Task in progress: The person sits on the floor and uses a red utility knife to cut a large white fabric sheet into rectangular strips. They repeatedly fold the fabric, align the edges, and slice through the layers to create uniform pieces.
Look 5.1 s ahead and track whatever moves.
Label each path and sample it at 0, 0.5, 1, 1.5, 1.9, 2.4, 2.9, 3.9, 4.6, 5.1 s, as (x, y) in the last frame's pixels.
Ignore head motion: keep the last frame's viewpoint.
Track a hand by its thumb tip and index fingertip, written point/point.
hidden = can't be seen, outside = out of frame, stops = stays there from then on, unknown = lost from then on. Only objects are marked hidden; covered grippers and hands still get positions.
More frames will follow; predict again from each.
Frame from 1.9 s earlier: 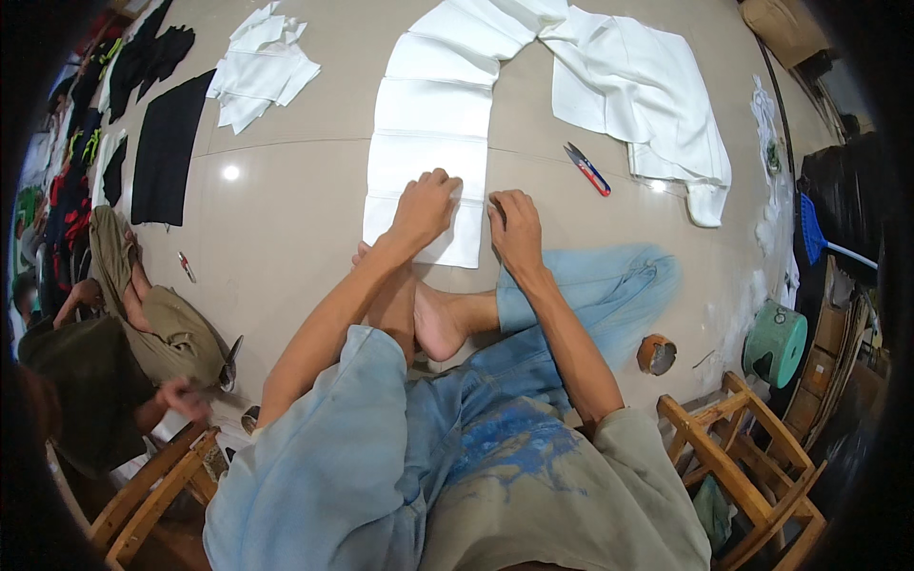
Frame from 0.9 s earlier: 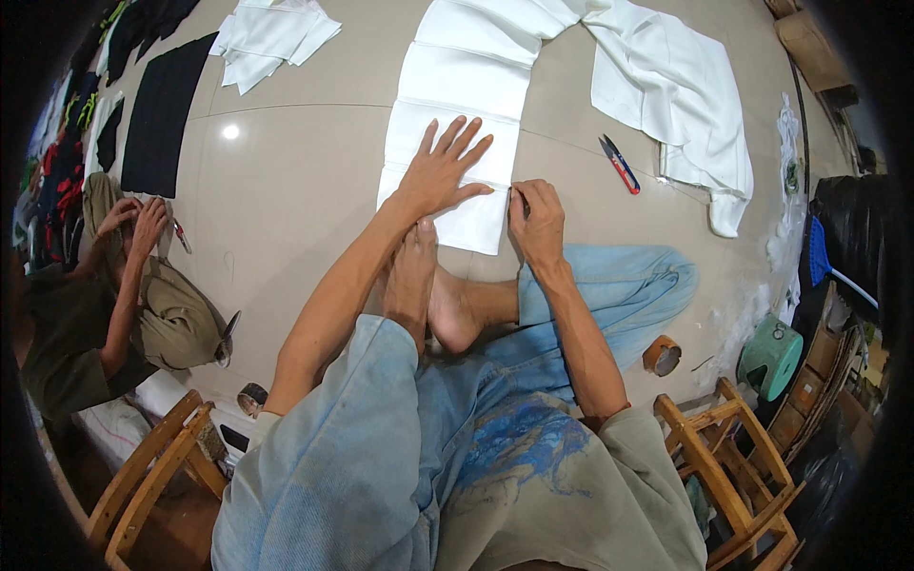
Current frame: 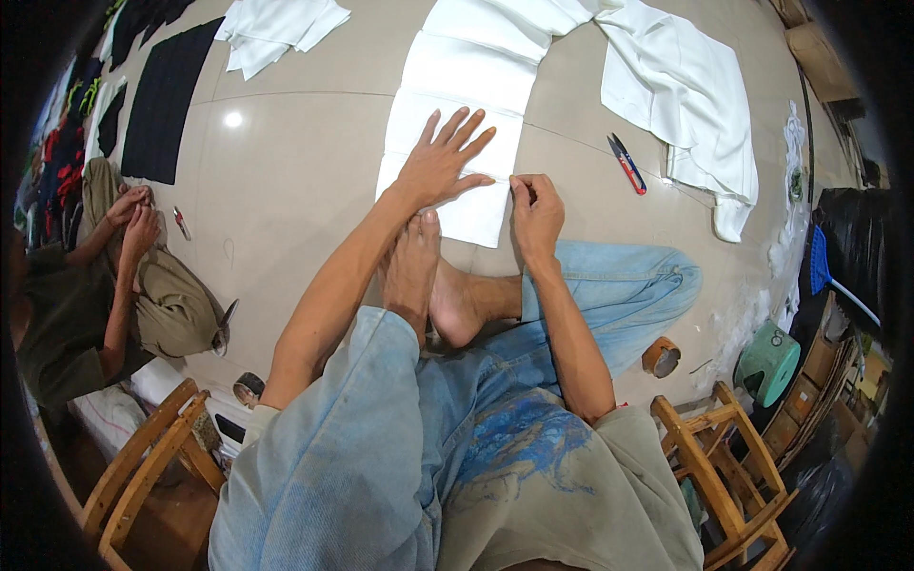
white thread: (510, 178) (519, 179) (542, 194) (509, 188) (511, 198) (517, 196) (512, 194) (547, 214) (514, 186) (535, 213)
left hand: (492, 183)/(492, 129) (480, 176)/(480, 126) (458, 168)/(452, 115) (446, 156)/(431, 109) unknown
right hand: (516, 182)/(522, 186) (547, 180)/(541, 181) (597, 193)/(599, 184) (521, 179)/(514, 188) (525, 197)/(525, 219) (569, 182)/(562, 197) (552, 190)/(558, 181) (624, 216)/(615, 235) (556, 171)/(543, 192) (591, 189)/(576, 204)

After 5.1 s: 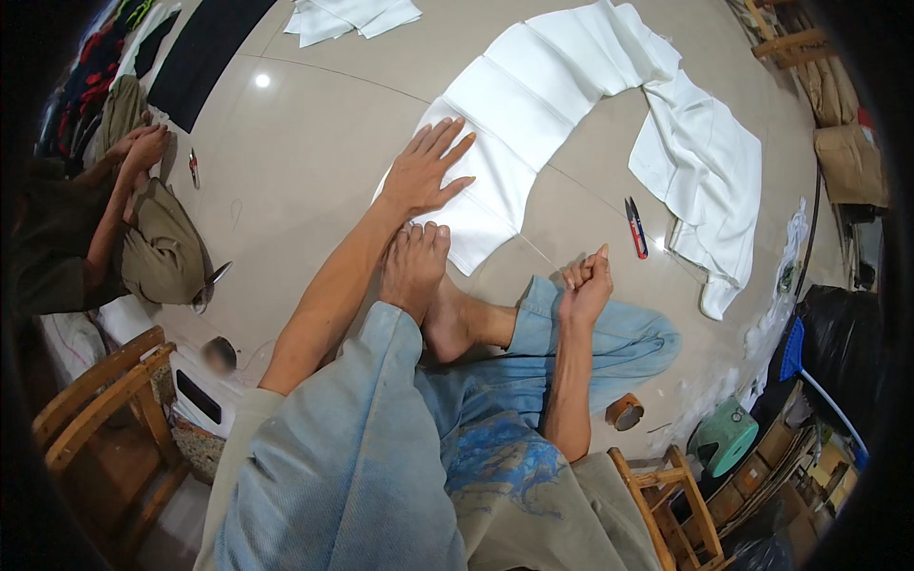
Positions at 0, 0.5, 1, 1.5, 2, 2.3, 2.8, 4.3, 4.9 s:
white thread: (543, 254) (524, 242) (557, 262) (512, 227) (532, 246) (542, 255) (552, 266) (573, 287) (579, 289)
right hand: (599, 244)/(583, 255) (531, 246)/(544, 277) (590, 275)/(588, 303) (520, 222)/(525, 228) (541, 250)/(554, 272) (559, 268)/(571, 289) (581, 290)/(596, 308) (623, 331)/(638, 348) (635, 340)/(651, 358)

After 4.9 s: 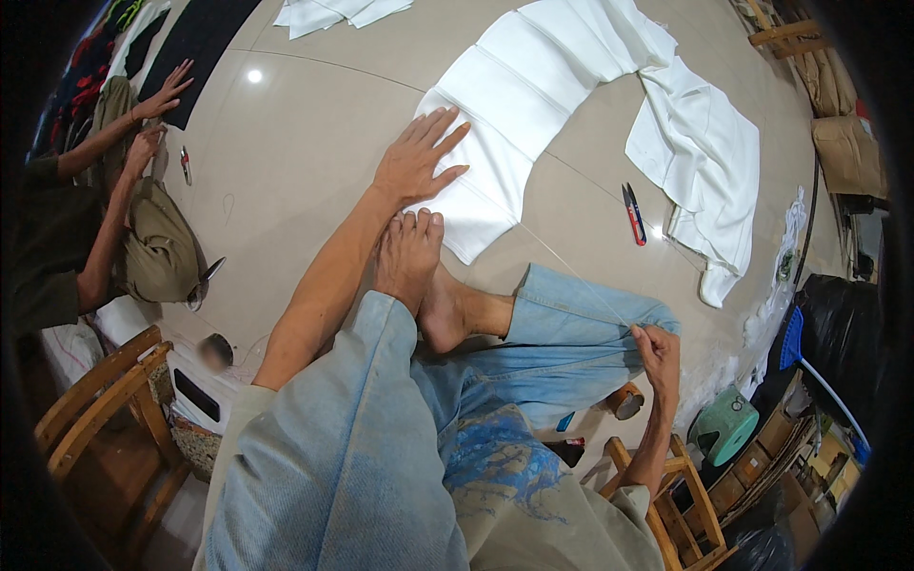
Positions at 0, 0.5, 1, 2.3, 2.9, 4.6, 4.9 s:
white thread: (577, 277) (581, 280) (586, 285) (594, 293) (532, 226) (535, 240) (554, 248)
right hand: (635, 328)/(651, 346) (642, 335)/(660, 355) (648, 344)/(663, 362) (664, 359)/(675, 381) (535, 232)/(554, 209) (575, 245)/(574, 250) (617, 276)/(616, 278)

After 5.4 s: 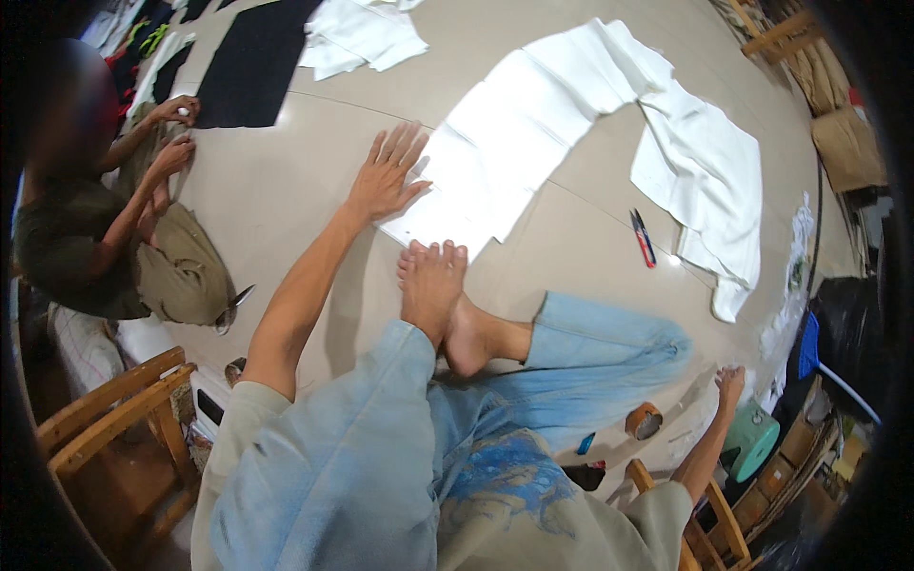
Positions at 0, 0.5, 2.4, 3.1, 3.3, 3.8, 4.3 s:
long white fabric strip: (574, 74) (574, 74) (640, 74) (597, 70) (590, 71) (586, 84) (587, 83)
small white fabric rectangle: (436, 226) (415, 217) (383, 35) stops
white thread: (723, 373) (716, 363) (735, 409) hidden hidden hidden hidden
white thread: hidden hidden hidden hidden hidden (495, 246) (512, 222)
left hand: (430, 184)/(424, 136) (394, 213)/(372, 171) (487, 253)/(500, 218) (482, 199)/(475, 148) (462, 213)/(456, 163) (496, 225)/(529, 229) (507, 216)/(513, 215)
right hand: (729, 364)/(732, 366) (725, 355)/(725, 353) (741, 413)/(753, 410) (619, 268)/(614, 259) (516, 224)/(516, 222) (490, 263)/(501, 260) (512, 243)/(518, 235)

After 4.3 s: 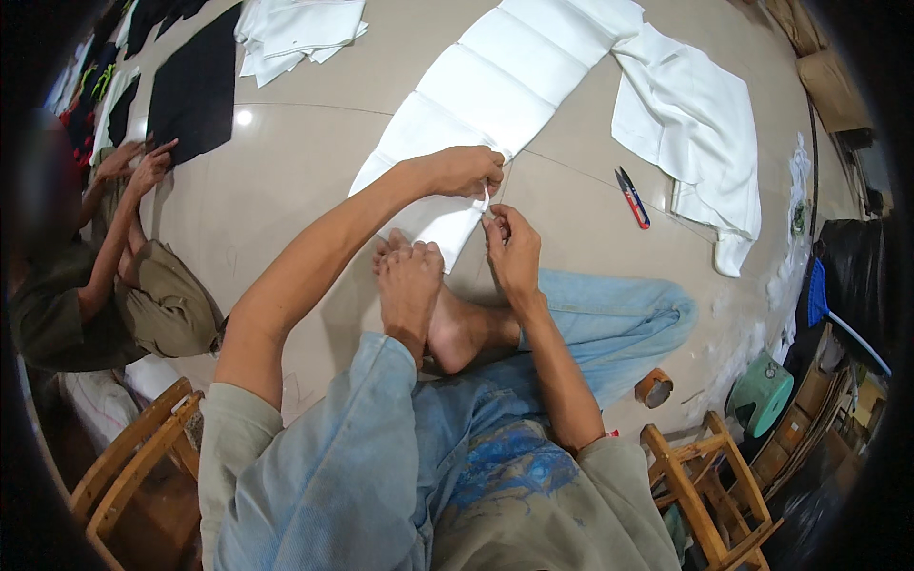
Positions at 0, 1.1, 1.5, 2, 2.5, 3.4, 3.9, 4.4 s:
white thread: (486, 198) (485, 192) (505, 187) (565, 250) (492, 230) (506, 232) (502, 216) (512, 230)
left hand: (479, 193)/(486, 191) (478, 193)/(484, 190) (482, 193)/(501, 165) (451, 179)/(445, 136) (432, 172)/(423, 131) stops
right hand: (489, 222)/(494, 212) (491, 210)/(497, 213) (520, 210)/(513, 217) (641, 263)/(644, 259) (495, 245)/(513, 256) (552, 228)/(561, 225) (550, 206)/(537, 218) (547, 238)/(543, 239)

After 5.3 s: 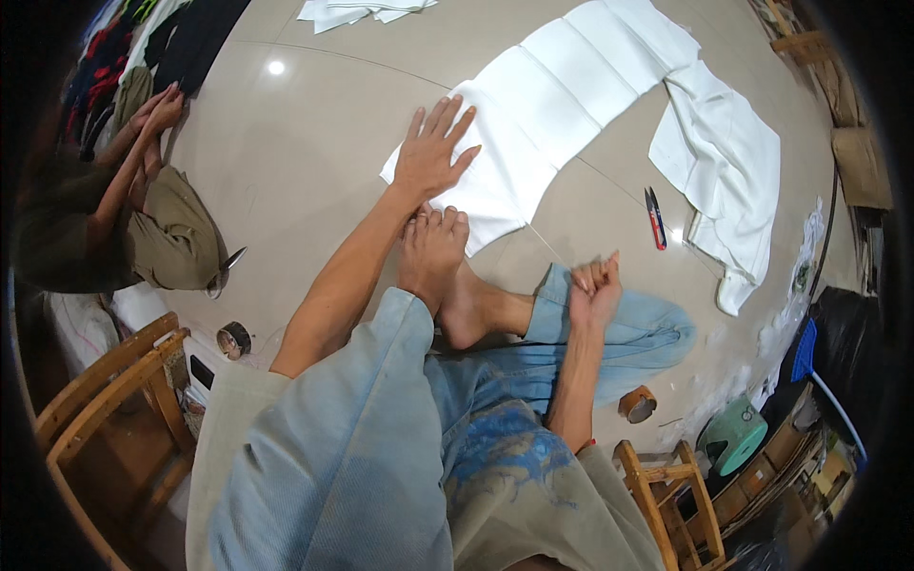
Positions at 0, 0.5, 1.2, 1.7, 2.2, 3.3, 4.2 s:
white thread: (551, 250) (520, 231) (549, 211) (524, 231) (545, 257) (570, 296) (581, 311)
right hand: (611, 246)/(600, 264) (529, 236)/(541, 264) (577, 207)/(566, 216) (529, 229)/(539, 251) (566, 286)/(580, 306) (612, 367)/(627, 386) (638, 401)/(651, 421)

